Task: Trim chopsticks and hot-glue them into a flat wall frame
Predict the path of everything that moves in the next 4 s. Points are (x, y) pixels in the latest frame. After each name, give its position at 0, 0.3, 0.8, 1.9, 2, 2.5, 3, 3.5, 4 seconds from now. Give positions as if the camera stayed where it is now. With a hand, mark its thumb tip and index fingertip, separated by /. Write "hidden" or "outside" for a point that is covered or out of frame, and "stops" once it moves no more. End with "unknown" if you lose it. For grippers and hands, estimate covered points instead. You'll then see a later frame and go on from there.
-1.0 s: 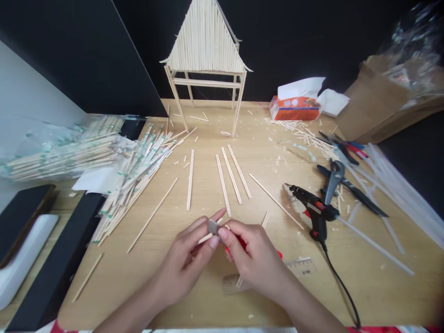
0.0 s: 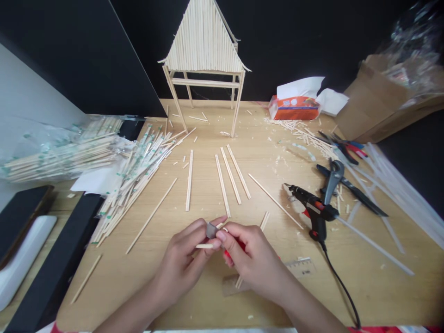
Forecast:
red utility knife: (239, 245) (239, 244) (237, 246) (252, 241) (251, 240) (239, 244) (240, 243) (238, 245) (246, 238)
wooden chopstick: (205, 246) (199, 247) (197, 253) (199, 232) (197, 231) (199, 238) (199, 242) (198, 244) (200, 236)
left hand: (214, 244)/(226, 227) (214, 243)/(218, 250) (210, 241)/(215, 247) (216, 230)/(226, 221) (215, 229)/(223, 217) (221, 241)/(230, 228) (219, 244)/(228, 248) (214, 240)/(223, 243) (225, 241)/(234, 226)
right hand: (220, 233)/(221, 254) (220, 235)/(217, 252) (222, 234)/(221, 251) (236, 212)/(234, 218) (238, 213)/(233, 227) (221, 233)/(222, 250) (222, 233)/(222, 251) (221, 233)/(218, 248) (222, 230)/(222, 221)

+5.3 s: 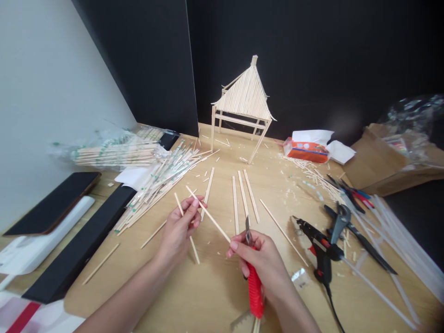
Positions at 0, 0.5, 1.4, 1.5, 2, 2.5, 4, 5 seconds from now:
red utility knife: (253, 275) (261, 271) (263, 252) (263, 254) (263, 254) (238, 272) (267, 250) (260, 264)
wooden chopstick: (209, 216) (213, 216) (235, 238) (236, 238) (210, 242) (208, 232) (226, 280) (233, 247)
wooden chopstick: (187, 229) (188, 229) (226, 239) (225, 241) (210, 238) (202, 226) (222, 265) (220, 253)
left hand: (201, 201)/(204, 200) (202, 201)/(207, 199) (244, 241)/(253, 247) (242, 245)/(250, 249) (222, 214)/(229, 207) (208, 204)/(213, 196) (244, 246)/(252, 246) (239, 256)/(235, 268)
right hand: (232, 239)/(234, 243) (235, 243)/(238, 245) (247, 239)/(246, 256) (247, 241)/(248, 260) (246, 240)/(244, 250) (214, 273)/(212, 273) (242, 234)/(259, 242) (242, 252)/(248, 273)

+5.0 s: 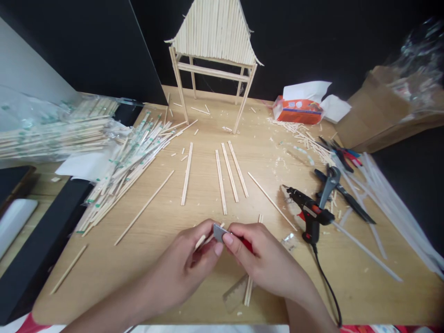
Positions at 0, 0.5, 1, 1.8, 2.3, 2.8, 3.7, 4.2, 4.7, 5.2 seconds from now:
red utility knife: (246, 246) (244, 245) (244, 244) (244, 244) (244, 243) (245, 244) (244, 243) (243, 245) (243, 244) (246, 234)
wooden chopstick: (215, 233) (216, 231) (216, 230) (214, 230) (213, 225) (218, 225) (214, 224) (217, 228) (218, 227) (208, 217)
wooden chopstick: (199, 242) (200, 241) (202, 240) (194, 240) (198, 234) (197, 242) (202, 231) (203, 236) (199, 239) (197, 227)
left hand: (222, 242)/(219, 254) (222, 242)/(219, 251) (223, 240)/(217, 249) (217, 234)/(212, 247) (221, 234)/(225, 232) (220, 238)/(222, 250) (223, 237)/(229, 218) (221, 240)/(234, 228) (218, 239)/(223, 249) (214, 229)/(218, 207)
right hand: (225, 237)/(233, 257) (224, 237)/(234, 254) (224, 237)/(236, 254) (224, 234)/(228, 253) (224, 233)/(227, 255) (223, 233)/(224, 252) (224, 230)/(230, 252) (224, 234)/(226, 251) (224, 233)/(225, 250) (238, 220)/(236, 238)

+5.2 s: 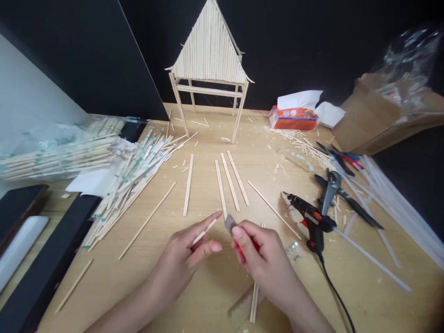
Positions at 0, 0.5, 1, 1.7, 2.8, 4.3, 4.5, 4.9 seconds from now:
red utility knife: (246, 244) (244, 252) (243, 253) (244, 253) (243, 255) (229, 271) (229, 280) (230, 284)
wooden chopstick: (209, 228) (219, 233) (217, 235) (212, 237) (218, 240) (177, 229) (177, 228) (183, 231)
wooden chopstick: (198, 239) (207, 251) (202, 251) (201, 242) (203, 245) (175, 227) (175, 229) (174, 231)
left hand: (215, 240)/(218, 217) (219, 250)/(232, 233) (218, 248)/(227, 245) (226, 248)/(231, 228) (222, 250)/(221, 266) (165, 195)/(165, 195) (165, 195)/(167, 195) (175, 200)/(180, 192)
right hand: (238, 230)/(237, 249) (225, 241)/(229, 263) (225, 241)/(223, 260) (225, 239)/(233, 263) (225, 243)/(227, 266) (197, 266)/(201, 270) (196, 267)/(203, 270) (195, 266)/(203, 273)

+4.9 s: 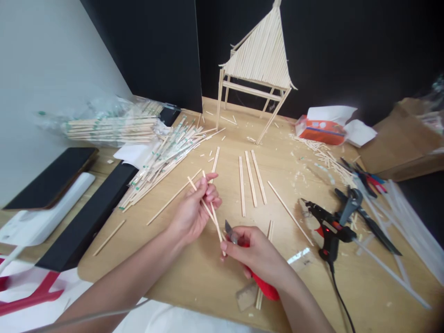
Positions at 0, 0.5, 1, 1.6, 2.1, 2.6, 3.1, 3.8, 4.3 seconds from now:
red utility knife: (251, 264) (264, 235) (269, 241) (269, 242) (270, 243) (287, 233) (268, 241) (270, 243) (323, 249)
wooden chopstick: (213, 209) (221, 242) (239, 229) (245, 225) (242, 225) (234, 217) (244, 224) (242, 226) (227, 220)
wooden chopstick: (206, 207) (220, 234) (231, 229) (230, 235) (227, 238) (217, 220) (230, 227) (227, 233) (209, 230)
left hand: (210, 181)/(216, 175) (247, 215)/(253, 220) (251, 235)/(259, 225) (245, 237)/(256, 229) (243, 236)/(254, 237) (246, 223)/(250, 216) (254, 236)/(257, 246) (245, 235)/(248, 245) (238, 226)/(243, 215)
right hand: (221, 241)/(224, 251) (255, 219)/(252, 236) (252, 226)/(250, 246) (253, 229)/(250, 247) (253, 229)/(248, 243) (283, 214)/(276, 230) (253, 225)/(253, 246) (256, 228)/(250, 245) (314, 217)/(302, 232)

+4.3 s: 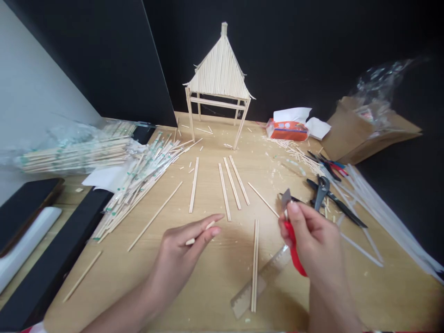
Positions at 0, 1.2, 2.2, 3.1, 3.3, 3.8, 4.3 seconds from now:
red utility knife: (292, 236) (248, 244) (256, 237) (284, 227) (283, 228) (288, 225) (251, 240)
wooden chopstick: (207, 228) (222, 229) (207, 251) (242, 194) (242, 195) (243, 202) (202, 255)
wooden chopstick: (190, 241) (207, 245) (204, 245) (180, 225) (180, 224) (184, 228) (203, 229)
left hand: (217, 231)/(222, 219) (222, 240)/(235, 235) (233, 235)/(240, 218) (208, 202)/(210, 204) (207, 202)/(207, 210) (212, 213)/(206, 226) (231, 226)/(229, 238)
right hand: (281, 208)/(275, 225) (232, 231)/(232, 250) (235, 216)/(235, 219) (285, 189)/(290, 200) (282, 189)/(288, 201) (289, 188)/(292, 196) (228, 219)/(232, 223)

